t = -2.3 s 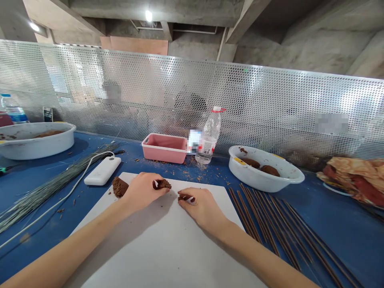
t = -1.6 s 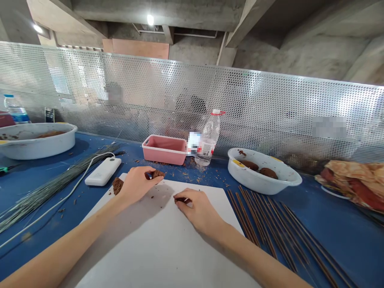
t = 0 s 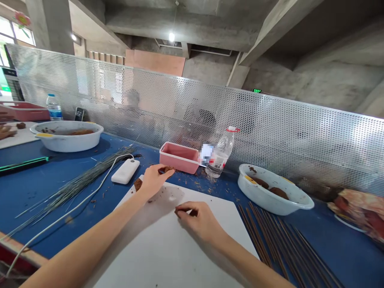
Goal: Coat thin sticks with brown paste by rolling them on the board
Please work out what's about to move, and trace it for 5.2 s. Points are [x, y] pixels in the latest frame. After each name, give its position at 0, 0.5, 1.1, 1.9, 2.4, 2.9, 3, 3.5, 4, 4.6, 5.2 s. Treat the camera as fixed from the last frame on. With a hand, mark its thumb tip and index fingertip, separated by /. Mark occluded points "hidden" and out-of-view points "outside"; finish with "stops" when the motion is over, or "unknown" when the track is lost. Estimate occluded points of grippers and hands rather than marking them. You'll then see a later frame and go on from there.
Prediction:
small piece of brown paste: [179, 210] [179, 209] [200, 206] [191, 202] [183, 215] [196, 208] [191, 208] [184, 227] [182, 217] [201, 269] [181, 278]
oblong lump of brown paste: [164, 170] [174, 185] [175, 186] [174, 186] [174, 186] [181, 190] stops
left hand: [174, 170]/[171, 174] [175, 189]/[176, 189] [174, 189]/[176, 192] [174, 188]/[176, 190] [174, 188]/[176, 190] [185, 189]/[189, 191] [184, 188]/[188, 190] [184, 191]/[189, 192] stops
right hand: [180, 213]/[172, 215] [182, 213]/[172, 214] [195, 210]/[196, 205] [190, 205]/[184, 203] [184, 210]/[177, 212] [195, 207]/[192, 205] [192, 210]/[186, 206] [188, 231]/[176, 233] [185, 222]/[174, 220] [198, 275]/[191, 283] outside

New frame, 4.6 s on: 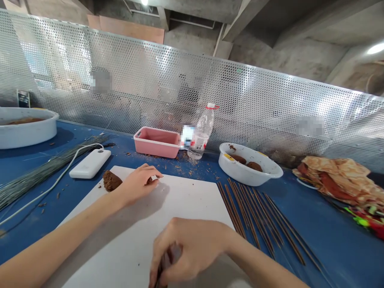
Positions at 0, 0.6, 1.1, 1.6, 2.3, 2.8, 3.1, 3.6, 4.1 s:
small piece of brown paste: [163, 268] [138, 286] [168, 193] [173, 185] [177, 192] [176, 195] [174, 191] [178, 191] [178, 189]
oblong lump of brown paste: [149, 181] [149, 182] [147, 178] [144, 180] [140, 184] stops
left hand: [156, 180]/[162, 180] [156, 180]/[162, 180] [158, 174]/[162, 178] [165, 192]/[170, 185] [172, 195]/[169, 197] [174, 196]/[173, 193] [173, 192]/[174, 192] stops
right hand: [159, 277]/outside outside [163, 200]/[163, 193] [174, 186]/[171, 182] [168, 194]/[164, 194] [173, 182]/[169, 196] [176, 176]/[167, 194] [168, 195]/[166, 197] [169, 193]/[166, 198]

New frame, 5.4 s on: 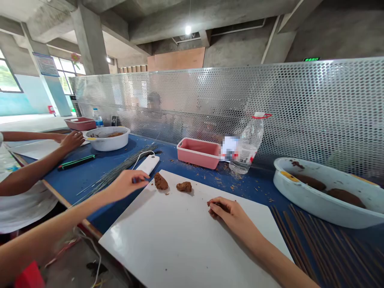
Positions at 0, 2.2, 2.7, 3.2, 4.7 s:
small piece of brown paste: [212, 206] [214, 204] [224, 208] [283, 200] [248, 203]
thin bare stick: hidden hidden hidden [209, 238] [230, 244]
right hand: [209, 203]/[208, 210] [211, 204]/[209, 210] [217, 193]/[216, 203] [272, 184]/[269, 189] [242, 195]/[246, 210]

